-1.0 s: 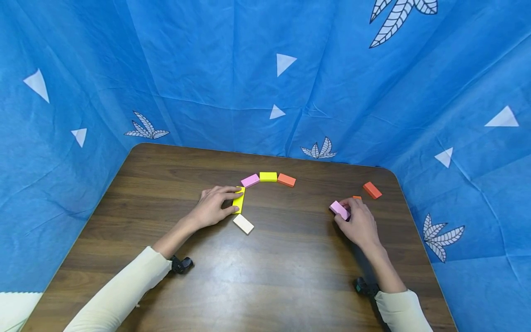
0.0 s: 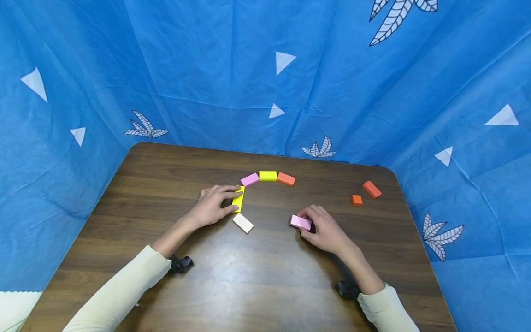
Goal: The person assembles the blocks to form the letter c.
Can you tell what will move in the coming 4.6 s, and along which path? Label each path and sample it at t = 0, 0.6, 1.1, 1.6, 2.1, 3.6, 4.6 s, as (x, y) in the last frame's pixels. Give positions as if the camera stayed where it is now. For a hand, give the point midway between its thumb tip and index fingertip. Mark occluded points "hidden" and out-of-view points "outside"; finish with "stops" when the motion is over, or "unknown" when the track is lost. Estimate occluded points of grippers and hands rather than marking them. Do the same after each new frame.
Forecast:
pink rectangular block: (300, 222) (281, 228) (267, 234) (263, 233) stops
right hand: (300, 226) (279, 232) (264, 237) (261, 236) (259, 236) (361, 193) (379, 190)

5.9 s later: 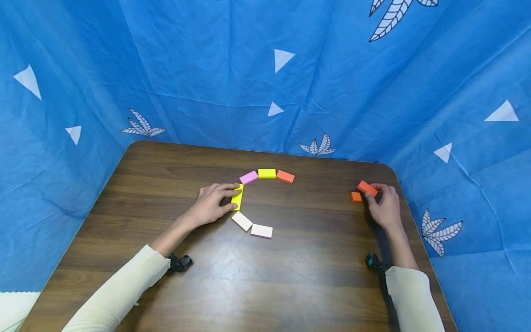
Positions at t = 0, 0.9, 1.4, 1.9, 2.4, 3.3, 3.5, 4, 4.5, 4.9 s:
red-orange rectangular block: (368, 189) (344, 202) (331, 208) (319, 215) (309, 220) (290, 230) (288, 231) (284, 231) stops
right hand: (373, 191) (347, 204) (334, 210) (321, 217) (310, 223) (291, 232) (289, 233) (285, 233) (284, 233) (289, 230)

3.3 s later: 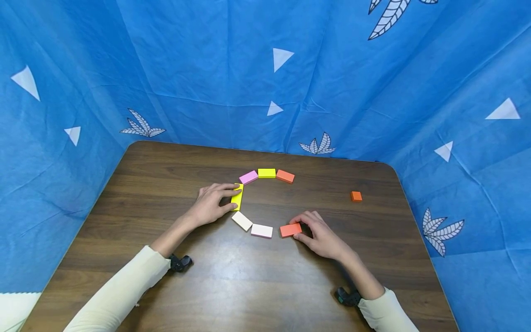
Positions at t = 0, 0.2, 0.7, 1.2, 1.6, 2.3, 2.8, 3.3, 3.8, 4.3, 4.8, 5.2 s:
small orange square block: (356, 196) (356, 196) (356, 196) (356, 196) (356, 196) (356, 196) (356, 196) (356, 196) (352, 200) (340, 207) (329, 211) (320, 214)
right hand: (291, 232) (289, 233) (285, 233) (284, 233) (289, 230) (350, 199) (358, 197) (358, 198) (355, 201) (341, 207) (329, 213) (320, 216)

